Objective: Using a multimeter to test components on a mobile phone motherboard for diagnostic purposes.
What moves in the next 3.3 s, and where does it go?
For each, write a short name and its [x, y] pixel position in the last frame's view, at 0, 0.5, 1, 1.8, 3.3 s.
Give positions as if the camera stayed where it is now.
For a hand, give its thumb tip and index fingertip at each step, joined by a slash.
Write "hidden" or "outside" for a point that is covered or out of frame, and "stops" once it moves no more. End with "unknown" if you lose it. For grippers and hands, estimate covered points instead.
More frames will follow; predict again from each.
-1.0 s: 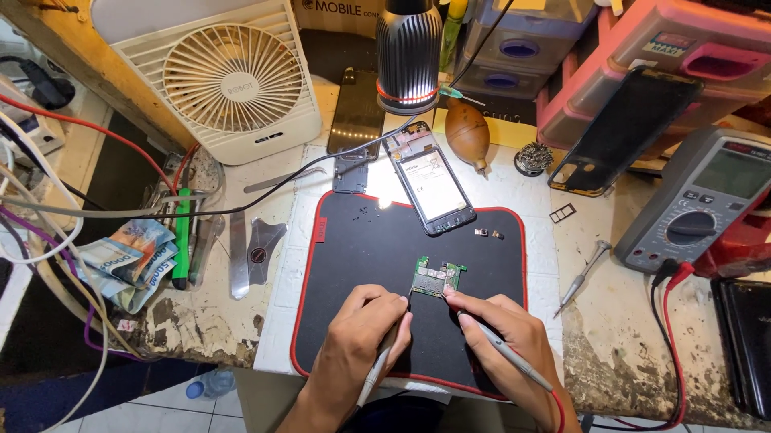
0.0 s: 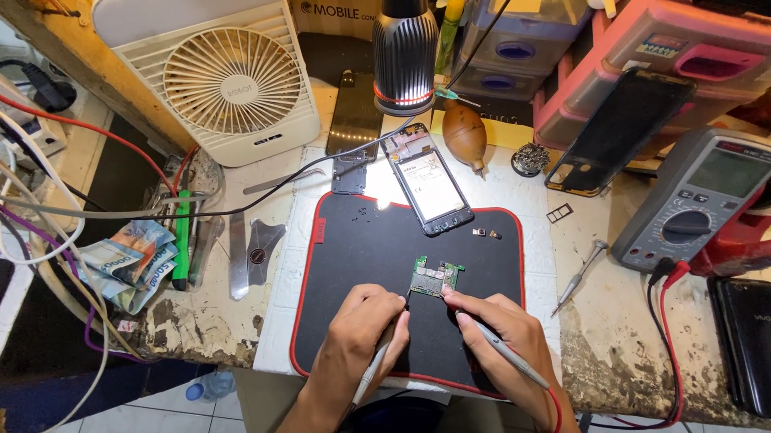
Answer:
gray multimeter probe with red lead: [499, 344] [499, 344] [499, 347] [485, 330] [520, 350]
left hand: [405, 316]/[405, 310] [406, 313]/[404, 305] [412, 316]/[404, 307] [414, 324]/[415, 314] [399, 307]/[396, 290]
right hand: [462, 317]/[445, 295] [462, 317]/[444, 294] [464, 318]/[448, 291] [466, 311]/[461, 291] [482, 322]/[475, 303]

